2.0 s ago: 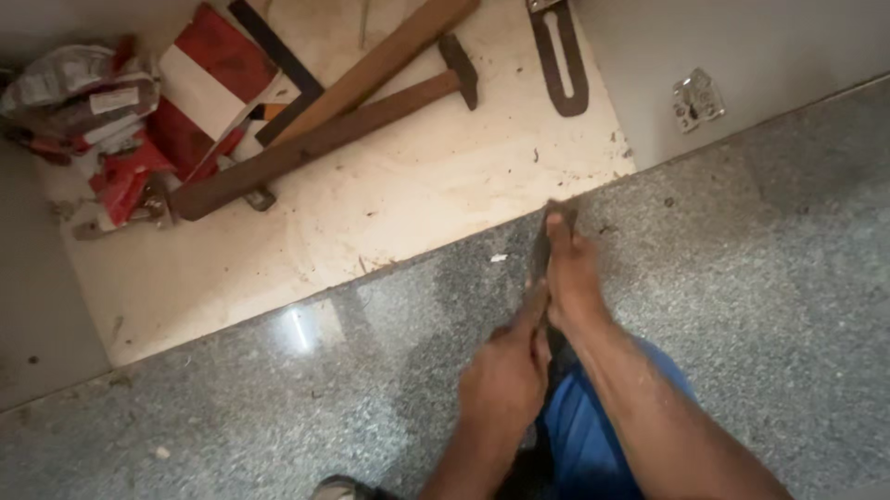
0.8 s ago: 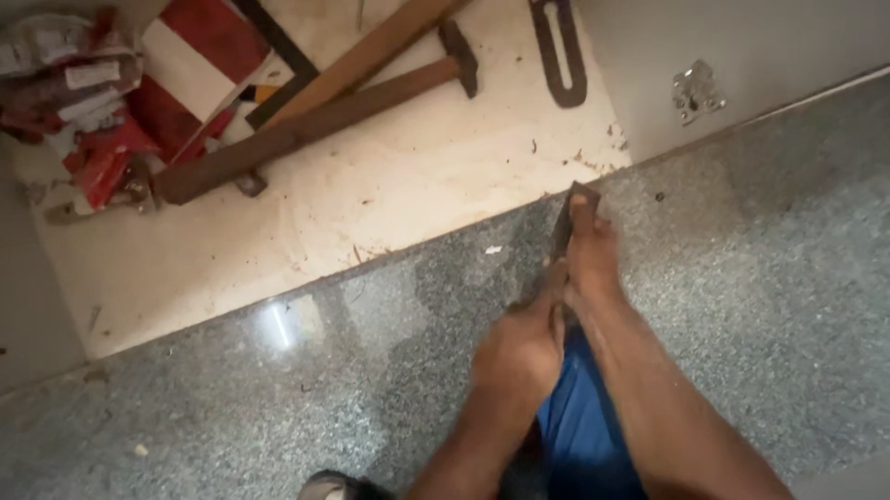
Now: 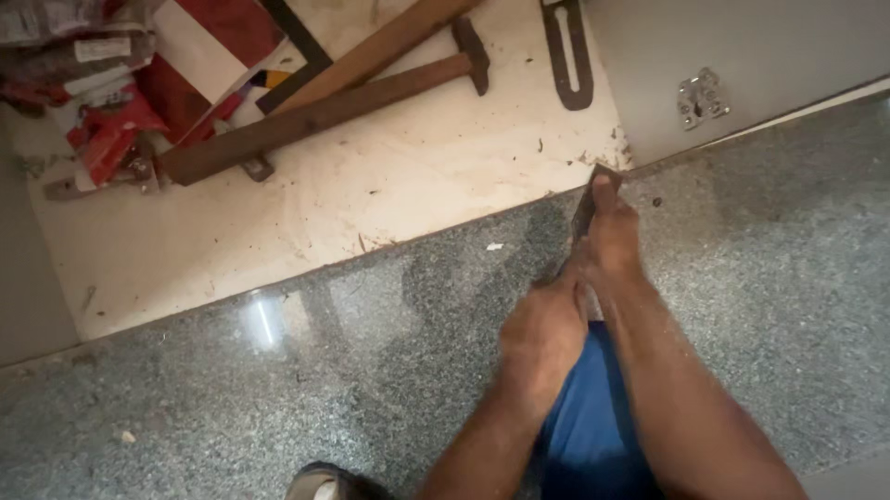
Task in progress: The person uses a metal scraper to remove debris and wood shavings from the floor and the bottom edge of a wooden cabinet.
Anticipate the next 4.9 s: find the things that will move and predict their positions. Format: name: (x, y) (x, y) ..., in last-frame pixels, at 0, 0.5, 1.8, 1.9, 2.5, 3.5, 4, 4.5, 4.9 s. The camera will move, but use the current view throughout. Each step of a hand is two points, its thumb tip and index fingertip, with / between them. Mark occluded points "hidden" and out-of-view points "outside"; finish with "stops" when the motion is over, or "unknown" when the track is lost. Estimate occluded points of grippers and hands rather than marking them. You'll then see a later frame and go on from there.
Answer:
wide metal chisel with wooden handle: (573, 256) (583, 258) (580, 265) (578, 260) (526, 281) (578, 242) (420, 323) (305, 384) (284, 396)
left hand: (586, 293)/(585, 266) (588, 288)/(586, 249) (577, 295)/(581, 255) (574, 295)/(580, 266) (536, 311)/(534, 250) (590, 253)/(588, 219) (442, 333)/(431, 327) (308, 359)/(317, 358) (220, 362)/(227, 349)
right hand: (606, 190)/(585, 205) (605, 183)/(581, 201) (621, 187)/(595, 202) (621, 183)/(595, 195) (573, 208)/(552, 220) (619, 175)/(592, 181) (475, 264)/(487, 202) (353, 465)/(322, 378) (303, 459)/(289, 391)

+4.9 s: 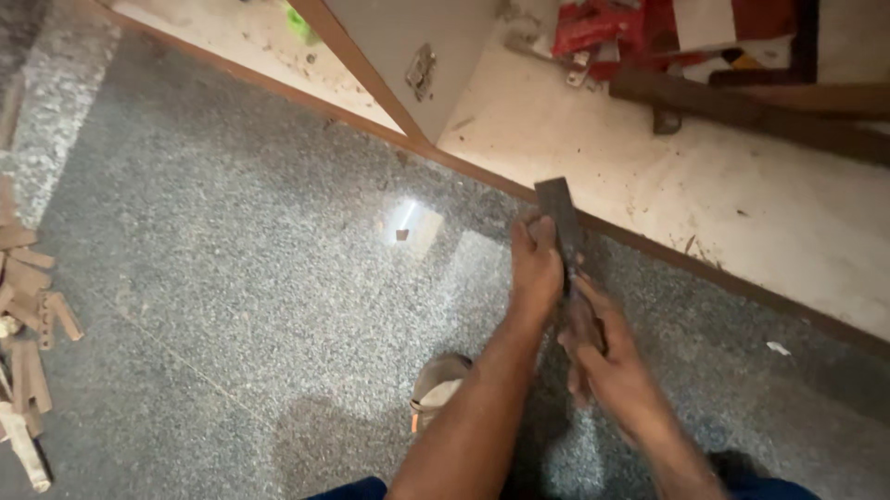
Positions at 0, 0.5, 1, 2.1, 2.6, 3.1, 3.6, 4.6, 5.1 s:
wide metal chisel with wooden handle: (572, 282) (562, 277) (572, 285) (575, 275) (572, 281) (555, 269) (550, 282) (539, 271) (537, 279)
left hand: (547, 221)/(546, 217) (545, 208)/(544, 201) (559, 204)/(532, 185) (557, 200)/(556, 189) (547, 211)/(553, 209) (529, 195)/(538, 198) (531, 202)/(534, 196) (529, 202)/(538, 206) (529, 203)/(530, 211)
right hand: (567, 335)/(583, 282) (559, 319)/(571, 267) (565, 322)/(573, 269) (576, 311)/(583, 265) (570, 307)/(571, 271) (552, 295)/(562, 262) (545, 297)/(553, 262) (541, 308)/(550, 273) (626, 170)/(675, 115)

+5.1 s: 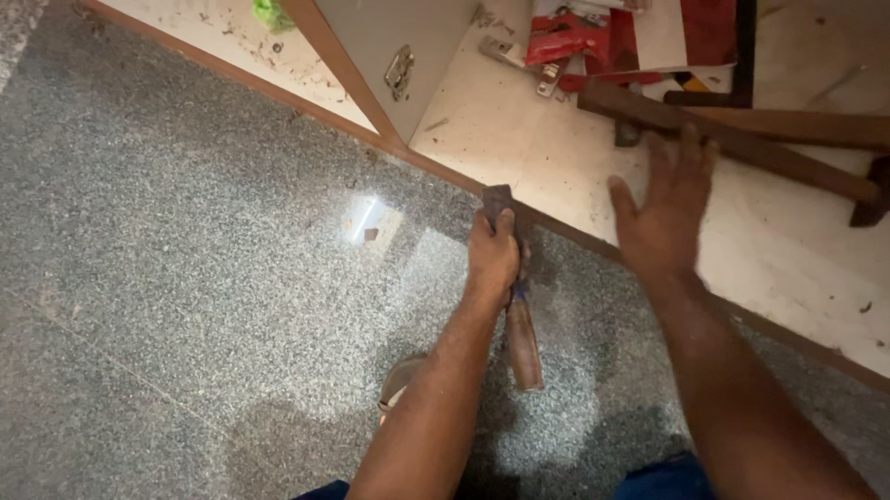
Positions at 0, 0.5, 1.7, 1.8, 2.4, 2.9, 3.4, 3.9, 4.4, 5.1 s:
wide metal chisel with wooden handle: (515, 283) (513, 278) (510, 277) (511, 287) (499, 278) (486, 289) (480, 275) (470, 269) (475, 269) (460, 266)
left hand: (510, 209)/(510, 217) (509, 208)/(507, 213) (500, 206)/(509, 210) (499, 212)/(507, 217) (493, 205)/(501, 206) (482, 214)/(492, 227) (481, 205)/(491, 216) (472, 199)/(487, 217) (470, 204)/(484, 224) (453, 182)/(459, 196)
right hand: (605, 183)/(651, 136) (609, 192)/(646, 149) (510, 311)/(517, 279) (508, 310)/(515, 282) (497, 311)/(506, 287) (482, 321)/(490, 290) (478, 310)/(489, 278) (469, 306)/(481, 277) (478, 304)/(487, 276) (450, 289)/(460, 263)

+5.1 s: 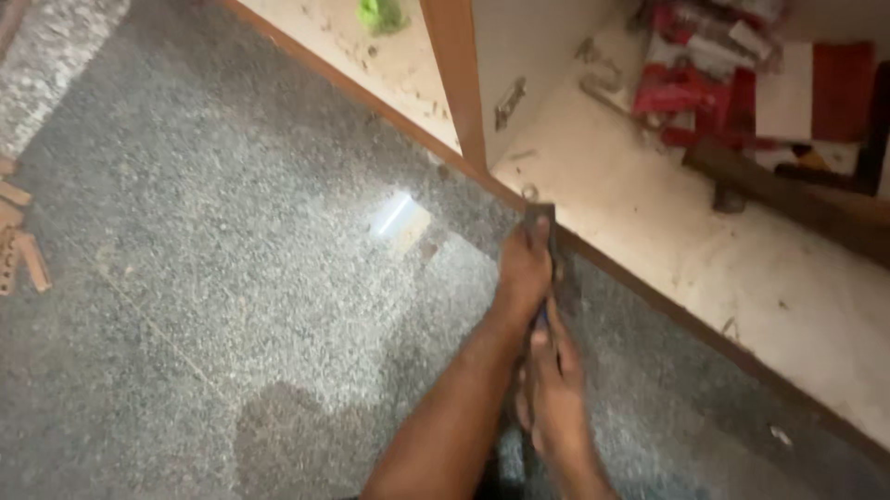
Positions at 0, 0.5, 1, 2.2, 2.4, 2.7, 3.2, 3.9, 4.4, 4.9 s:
wide metal chisel with wooden handle: (540, 307) (521, 303) (514, 304) (508, 304) (509, 288) (507, 274) (579, 312) (607, 299) (596, 287) (548, 261)
left hand: (546, 215)/(545, 229) (531, 211)/(540, 234) (520, 210)/(530, 228) (510, 196)/(517, 206) (507, 198)/(512, 221) (506, 189)/(509, 210) (561, 239)/(560, 252) (568, 219)/(566, 245) (542, 207)/(539, 198) (526, 193)/(534, 211)
right hand: (535, 335)/(542, 304) (522, 327)/(527, 300) (511, 321)/(514, 297) (503, 311)/(506, 287) (497, 304)/(504, 279) (503, 289)/(512, 263) (591, 352)/(598, 320) (613, 326)/(615, 303) (592, 314)/(591, 283) (561, 274)/(564, 243)

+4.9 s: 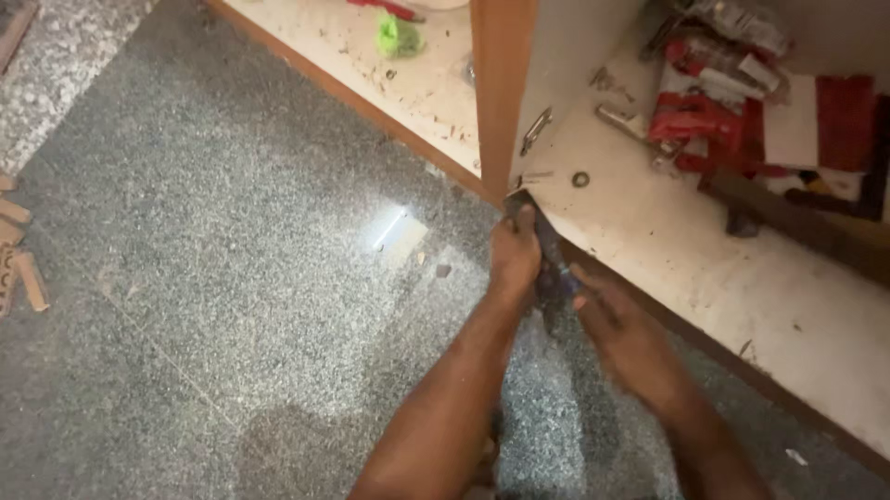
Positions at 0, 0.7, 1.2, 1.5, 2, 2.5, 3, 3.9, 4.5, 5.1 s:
wide metal chisel with wooden handle: (562, 275) (586, 303) (609, 322) (634, 371) (681, 407) (771, 399) (740, 407) (740, 374) (742, 402) (733, 397)
left hand: (538, 207)/(545, 225) (554, 206)/(541, 219) (597, 241)/(602, 255) (662, 291)/(646, 295) (724, 345)/(705, 340) (744, 384)/(727, 360) (755, 434)/(764, 373) (783, 397)/(799, 386) (734, 414)/(767, 384) (749, 413)/(792, 379)
right hand: (578, 289)/(579, 258) (580, 346)/(599, 306) (632, 363)/(671, 325) (738, 402)/(819, 360) (808, 445)/outside (784, 414)/(774, 396) (785, 383)/(758, 374) (792, 373)/(758, 369) (811, 375)/(773, 371) (779, 374)/(738, 380)

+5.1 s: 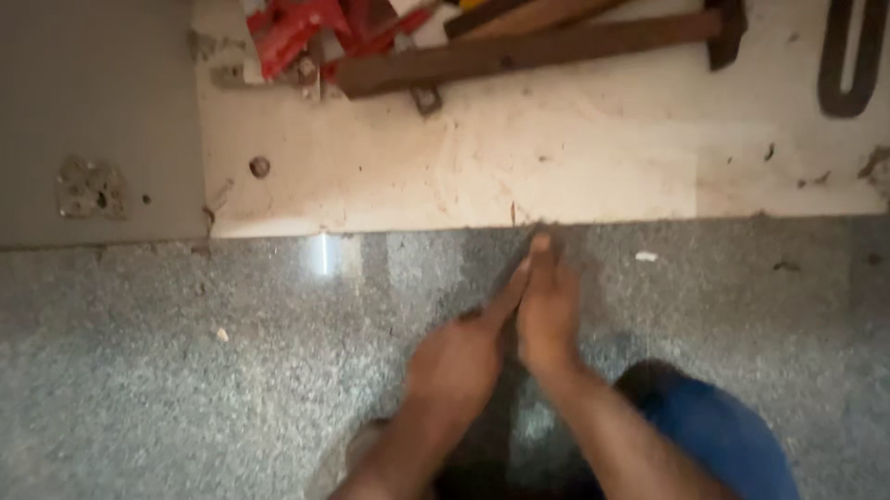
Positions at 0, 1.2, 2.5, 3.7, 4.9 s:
wide metal chisel with wooden handle: (496, 308) (484, 300) (485, 283) (468, 280) (516, 296)
left hand: (499, 327)/(520, 261) (486, 316)/(511, 251) (480, 305)/(517, 240) (460, 301)/(506, 252) (514, 314)/(538, 247)
right hand: (539, 242)/(517, 269) (530, 238)/(517, 268) (544, 225)/(528, 248) (529, 234)/(513, 247) (561, 234)/(545, 278)

